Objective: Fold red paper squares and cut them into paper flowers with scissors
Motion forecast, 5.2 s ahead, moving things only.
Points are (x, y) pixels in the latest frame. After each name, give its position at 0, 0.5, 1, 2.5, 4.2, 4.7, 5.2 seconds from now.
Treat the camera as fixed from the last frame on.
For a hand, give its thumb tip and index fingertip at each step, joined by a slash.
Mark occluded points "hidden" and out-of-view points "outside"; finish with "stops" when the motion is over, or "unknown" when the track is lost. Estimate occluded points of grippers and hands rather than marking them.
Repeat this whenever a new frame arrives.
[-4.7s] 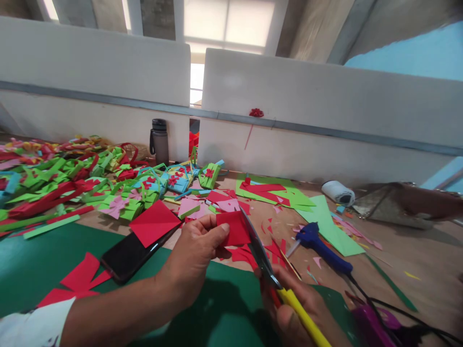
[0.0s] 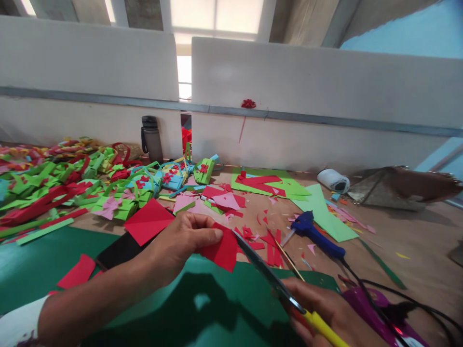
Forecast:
scissors with yellow and red handles: (293, 302) (290, 304) (288, 301) (287, 299) (288, 299) (288, 298) (291, 261)
folded red paper square: (221, 247) (224, 255) (224, 255) (224, 254) (223, 256) (223, 255) (224, 248)
left hand: (227, 235)/(217, 245) (230, 244)/(222, 251) (230, 244)/(225, 249) (229, 244)/(223, 250) (228, 244)/(222, 253) (229, 245)/(224, 252) (233, 236)/(215, 251)
right hand: (284, 316)/(266, 302) outside/(271, 311) (304, 334)/(267, 310) (295, 308)/(269, 311) (294, 332)/(264, 312) (300, 340)/(269, 320) (277, 277)/(281, 279)

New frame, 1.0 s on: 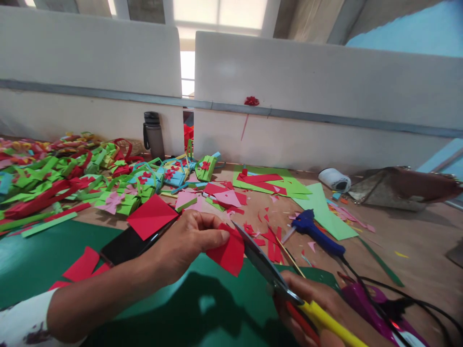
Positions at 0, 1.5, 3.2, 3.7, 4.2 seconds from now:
scissors with yellow and red handles: (289, 295) (289, 293) (290, 293) (290, 292) (293, 257)
left hand: (234, 239)/(229, 244) (233, 239)/(226, 245) (231, 240)/(225, 248) (232, 240)/(228, 247) (236, 232)/(219, 246)
right hand: (306, 326)/(268, 304) (297, 302)/(271, 304) (297, 323)/(265, 306) (303, 331)/(270, 313) (279, 272)/(282, 274)

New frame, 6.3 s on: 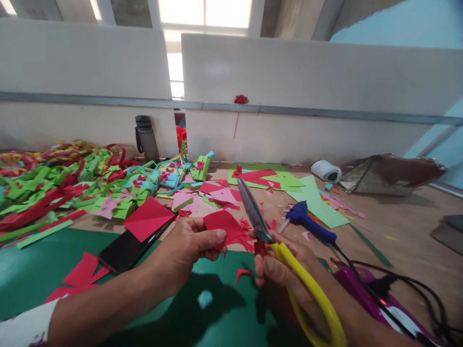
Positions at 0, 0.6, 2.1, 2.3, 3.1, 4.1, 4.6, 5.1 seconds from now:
scissors with yellow and red handles: (266, 243) (264, 255) (263, 258) (263, 258) (266, 248) (251, 227) (254, 229) (254, 229)
folded red paper square: (223, 228) (215, 215) (212, 217) (212, 217) (212, 216) (229, 236) (239, 270) (239, 284)
left hand: (231, 233)/(219, 240) (223, 218)/(217, 220) (220, 221)/(216, 221) (220, 221)/(213, 221) (220, 218)/(214, 219) (233, 250)/(236, 246) (240, 287)/(249, 286) (225, 275)/(237, 268)
right hand: (254, 255)/(258, 259) (276, 265)/(246, 260) (257, 285)/(241, 264) (254, 285)/(243, 263) (256, 268)/(246, 253) (250, 225)/(247, 217) (247, 261)/(236, 269) (250, 273)/(236, 271)

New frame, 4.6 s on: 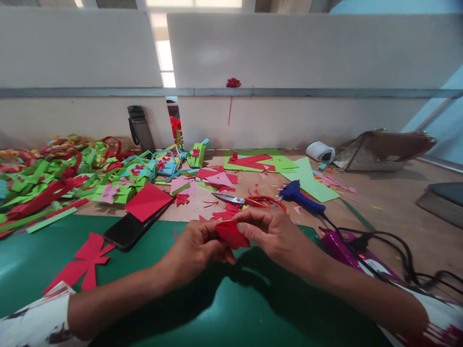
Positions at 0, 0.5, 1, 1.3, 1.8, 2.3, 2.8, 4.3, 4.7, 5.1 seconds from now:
scissors with yellow and red handles: (250, 202) (250, 202) (250, 202) (250, 202) (250, 202) (250, 202) (250, 202) (250, 202) (245, 203) (258, 185)
folded red paper square: (231, 233) (231, 244) (228, 252) (229, 251) (232, 259) (231, 261) (232, 258) (208, 216) (202, 190) (197, 184)
left hand: (233, 247)/(240, 246) (218, 237)/(230, 232) (220, 253)/(230, 237) (221, 252)/(238, 246) (226, 234)/(233, 237) (234, 257)/(235, 239) (240, 255)/(239, 238) (211, 214)/(202, 204) (209, 190)/(202, 188) (200, 182)/(196, 177)
right hand: (238, 225)/(229, 233) (241, 234)/(229, 235) (237, 242)/(224, 242) (241, 243)/(220, 237) (240, 242)/(237, 250) (235, 240)/(233, 242) (228, 252)/(230, 233) (262, 183)/(259, 179) (247, 207)/(245, 198) (254, 196)/(251, 186)

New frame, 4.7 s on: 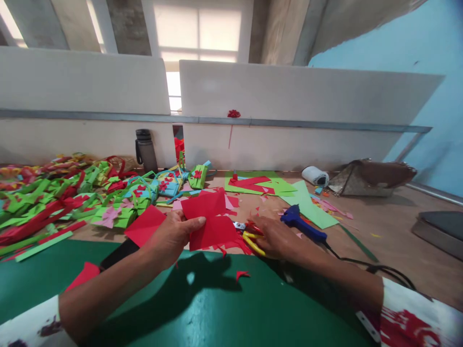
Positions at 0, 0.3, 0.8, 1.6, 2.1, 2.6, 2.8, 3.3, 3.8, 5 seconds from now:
scissors with yellow and red handles: (247, 229) (260, 213) (276, 241) (283, 260) (281, 264) (276, 266) (276, 266) (270, 262) (268, 260) (273, 264)
folded red paper square: (208, 220) (203, 212) (201, 206) (205, 211) (207, 215) stops
left hand: (215, 220)/(208, 217) (206, 210)/(201, 204) (202, 204)/(200, 198) (204, 211)/(203, 205) (208, 214)/(200, 209) (207, 216)/(197, 211) (206, 215)/(197, 212) (208, 214)/(197, 213) (208, 213)/(199, 214) (211, 215)/(210, 213)
right hand: (249, 233)/(246, 224) (257, 225)/(253, 212) (277, 233)/(263, 241) (271, 241)/(265, 263) (271, 262)/(274, 280) (273, 275)/(269, 277) (274, 278)/(267, 273) (268, 268)/(262, 270) (270, 298)/(255, 263) (282, 293)/(259, 258)

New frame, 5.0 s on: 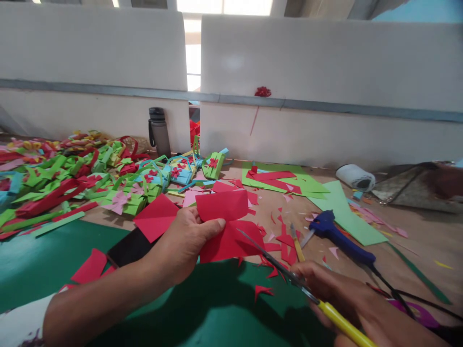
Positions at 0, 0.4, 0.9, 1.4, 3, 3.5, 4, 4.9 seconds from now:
scissors with yellow and red handles: (307, 292) (307, 292) (311, 296) (312, 297) hidden (308, 294) (331, 284) (290, 226)
folded red paper square: (226, 225) (227, 225) (227, 224) (228, 226) (229, 229) (227, 228) (226, 222) (249, 256)
left hand: (232, 221)/(231, 219) (231, 222)/(228, 222) (232, 220)/(220, 223) (233, 222)/(224, 221) (236, 225)/(226, 226) (234, 223)/(226, 219) (233, 217)/(228, 216) (230, 215)/(236, 231)
right hand: (320, 335)/(286, 278) outside/(294, 306) outside/(293, 306) outside/(289, 307) unknown

